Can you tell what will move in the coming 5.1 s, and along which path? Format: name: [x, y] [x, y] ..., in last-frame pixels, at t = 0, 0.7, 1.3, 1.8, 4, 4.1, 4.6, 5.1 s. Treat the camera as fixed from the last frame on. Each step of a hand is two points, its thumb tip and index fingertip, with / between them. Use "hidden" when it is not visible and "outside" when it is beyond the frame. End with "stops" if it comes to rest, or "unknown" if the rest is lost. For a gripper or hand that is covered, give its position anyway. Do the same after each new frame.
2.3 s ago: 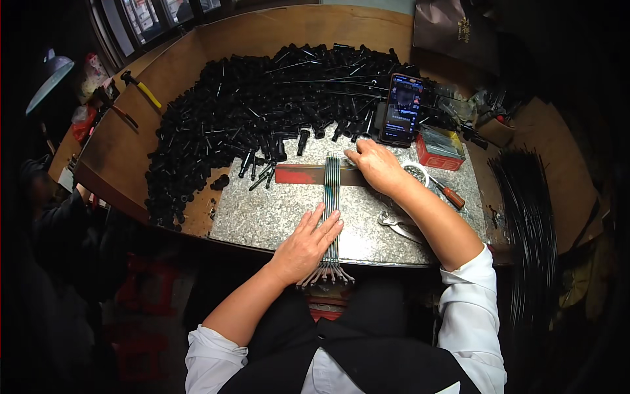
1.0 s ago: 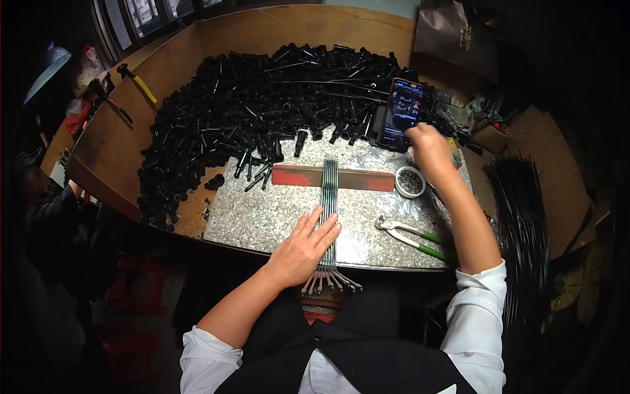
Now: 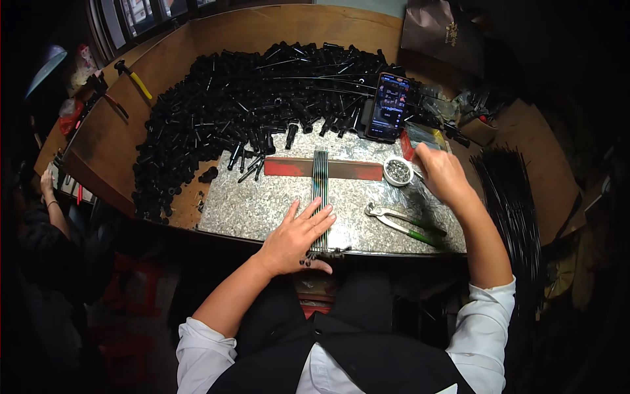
bundle of black umbrella ribs: [320, 202] [319, 218] [317, 216] [320, 211] [298, 234] [299, 235] [403, 189] [331, 252]
thin metal tie wire: [412, 146] [359, 231] [353, 230] [360, 241] hidden hidden hidden hidden
left hand: [330, 264]/[333, 216] [340, 244]/[349, 226] [340, 243]/[347, 227] [355, 261]/[359, 240] [271, 218]/[282, 218] [271, 220]/[284, 219] [332, 288]/[341, 280] [284, 243]/[289, 222]
right hand: [420, 159]/[425, 157] [393, 241]/[375, 231] [390, 238]/[372, 228] [397, 242]/[385, 233] [313, 258]/[297, 253] [342, 232]/[314, 229] [371, 198]/[363, 207] [313, 273]/[322, 266]

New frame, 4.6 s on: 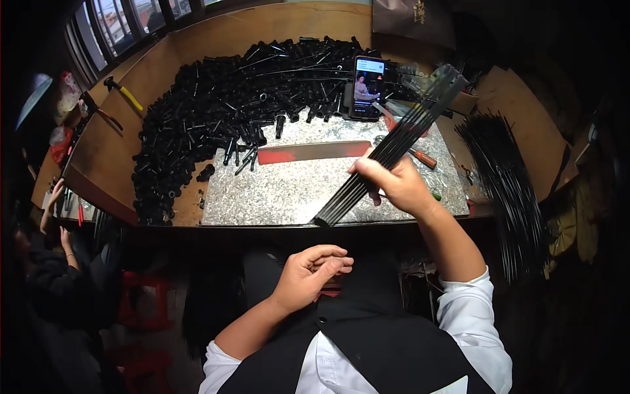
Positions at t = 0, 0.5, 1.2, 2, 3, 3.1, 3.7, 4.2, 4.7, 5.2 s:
bundle of black umbrella ribs: [389, 153] [331, 225] [330, 234] [327, 247] [319, 247] [319, 246] [319, 248] [318, 248] [324, 244] [323, 251]
slim black plastic notch tube: [206, 173] [206, 173] [206, 173] [206, 173] [206, 173] [206, 173] [204, 173] [201, 170] [233, 184] [287, 199]
left hand: [337, 258]/[344, 250] [284, 210]/[287, 191] [337, 203]/[341, 168] [300, 213]/[294, 196] [305, 210]/[309, 213] [306, 211]/[309, 213] [207, 174]/[191, 178] [200, 177]/[192, 180] [234, 184]/[228, 170] [279, 199]/[283, 185]
right hand: [360, 165]/[354, 175] [317, 248]/[325, 241] [333, 238]/[319, 246] [317, 234]/[316, 234] [315, 232]/[314, 234] stops

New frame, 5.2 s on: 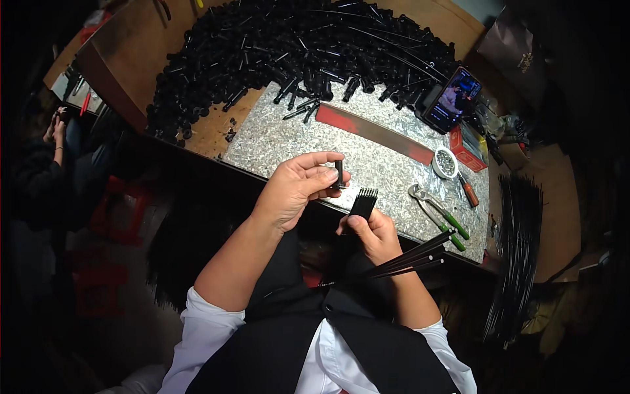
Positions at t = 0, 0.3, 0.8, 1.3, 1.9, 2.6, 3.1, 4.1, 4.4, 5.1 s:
thin metal tie wire: [364, 192] [358, 191] [355, 193] [356, 193] [347, 190] [346, 193] [344, 201] [360, 197] [356, 195] [364, 193]
slim black plastic notch tube: [339, 174] [345, 176] [352, 180] [354, 183] [348, 182] [348, 184] [351, 191] [338, 189] [337, 185] [344, 185]
left hand: [333, 173]/[340, 157] [342, 173]/[350, 158] [349, 178]/[359, 164] [347, 183]/[360, 168] [348, 202]/[352, 182] [348, 200]/[354, 186] [351, 210]/[357, 195] [331, 191]/[353, 190] [331, 190]/[350, 187] [334, 187]/[356, 185]
right hand: [349, 218]/[343, 223] [348, 218]/[342, 222] [346, 219]/[340, 223] [347, 220]/[342, 225] [341, 219]/[339, 220] [343, 225]/[339, 218] [343, 231]/[341, 225] [343, 222]/[344, 233] [341, 217]/[340, 225] [393, 159]/[397, 158]

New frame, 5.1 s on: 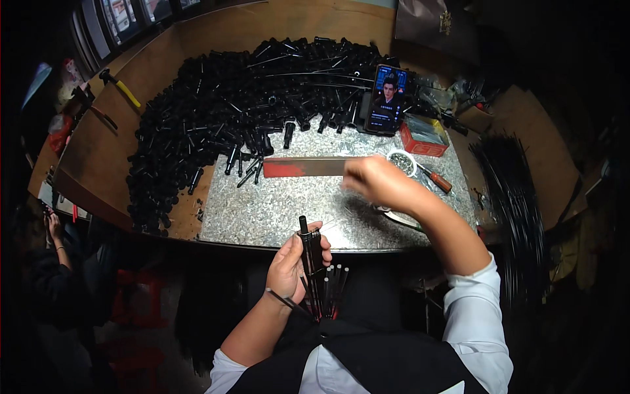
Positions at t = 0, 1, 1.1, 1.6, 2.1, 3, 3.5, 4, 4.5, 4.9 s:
bundle of black umbrella ribs: [317, 276] [316, 275] [317, 277] [321, 284] [318, 283] [324, 283] [313, 281] [314, 285] [309, 284] [304, 289]
slim black plastic notch tube: [304, 229] [310, 228] [312, 228] [318, 234] hidden hidden hidden hidden hidden hidden
flanged black plastic runner sleeve: hidden [302, 173] [306, 183] [312, 207] [309, 212] [310, 216] [308, 215] [304, 218] [298, 218] [293, 225]
left hand: [292, 235]/[314, 225] [301, 235]/[323, 224] [303, 236]/[325, 224] [307, 239]/[330, 231] [308, 238]/[333, 236] [308, 240]/[333, 240] [298, 241]/[321, 245] [299, 243]/[324, 246] [290, 244]/[315, 239] [288, 249]/[310, 235]
right hand: [342, 187]/[346, 183] [299, 160]/[294, 155] [305, 169]/[298, 163] [312, 192]/[304, 181] [304, 212]/[295, 185] [304, 221]/[303, 198] [309, 253]/[307, 231] [311, 253]/[313, 235] [307, 258]/[312, 228] [303, 262]/[309, 272]

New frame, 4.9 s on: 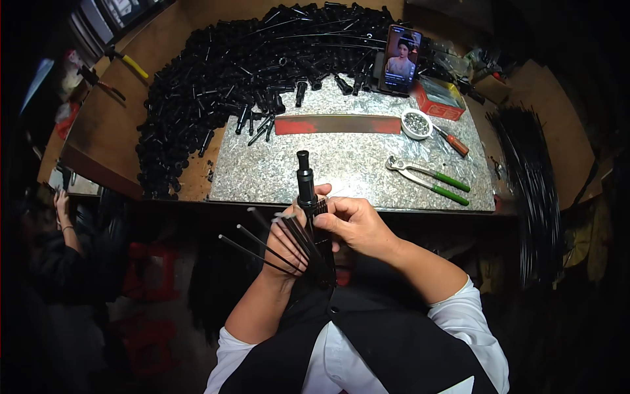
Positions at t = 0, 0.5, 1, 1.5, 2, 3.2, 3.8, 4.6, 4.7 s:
bundle of black umbrella ribs: [315, 246] [315, 251] [311, 245] [312, 245] [310, 227] [246, 208] [250, 209] [236, 207] [236, 207]
thin metal tie wire: hidden [319, 203] [321, 204] [319, 202] [321, 201] [286, 196] [278, 200] [259, 206] [259, 206]
flanged black plastic runner sleeve: [305, 178] [298, 183] [298, 184] [297, 182] [298, 180] [250, 178] [254, 184] [227, 187] [227, 187]
left hand: [299, 203]/[323, 189] [295, 205]/[315, 193] [306, 227]/[321, 191] [296, 204]/[316, 188] [291, 206]/[324, 189] [267, 205]/[258, 191] [264, 210]/[263, 189] [260, 205]/[247, 196] [260, 205]/[247, 197]
right hand: [315, 218]/[321, 229] [315, 217]/[309, 226] [315, 218]/[321, 235] [315, 221]/[318, 228] [314, 217]/[328, 228] [275, 220]/[295, 219] [275, 223]/[287, 224] [266, 216]/[279, 218] [266, 215]/[279, 218]

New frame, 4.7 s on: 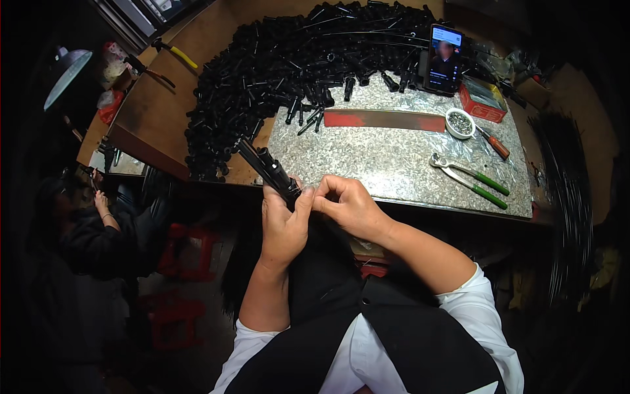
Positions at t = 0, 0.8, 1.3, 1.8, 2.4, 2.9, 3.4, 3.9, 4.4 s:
bundle of black umbrella ribs: [283, 189] [285, 196] [288, 202] [287, 204] [274, 206] [267, 215] [267, 221] [264, 222] [254, 226]
thin metal tie wire: [306, 190] [308, 195] [314, 209] [314, 208] [293, 200] [289, 210] [292, 224] [288, 219] [279, 222]
flanged black plastic runner sleeve: [277, 169] [280, 182] [282, 193] [283, 195] [266, 194] [262, 206] [267, 214] [265, 217] [248, 219]
left hand: [307, 188]/[295, 181] [313, 197]/[302, 189] [322, 210]/[311, 200] [322, 207]/[311, 204] [302, 206]/[287, 197] [300, 216]/[284, 204] [306, 228]/[288, 210] [300, 226]/[285, 215] [287, 225]/[277, 219]
right hand: [311, 200]/[324, 203] [311, 211]/[321, 210] [316, 222]/[324, 209] [315, 225]/[324, 213] [305, 219]/[307, 212] [300, 223]/[297, 210] [293, 229]/[301, 216] [296, 231]/[299, 217] [300, 242]/[288, 231]

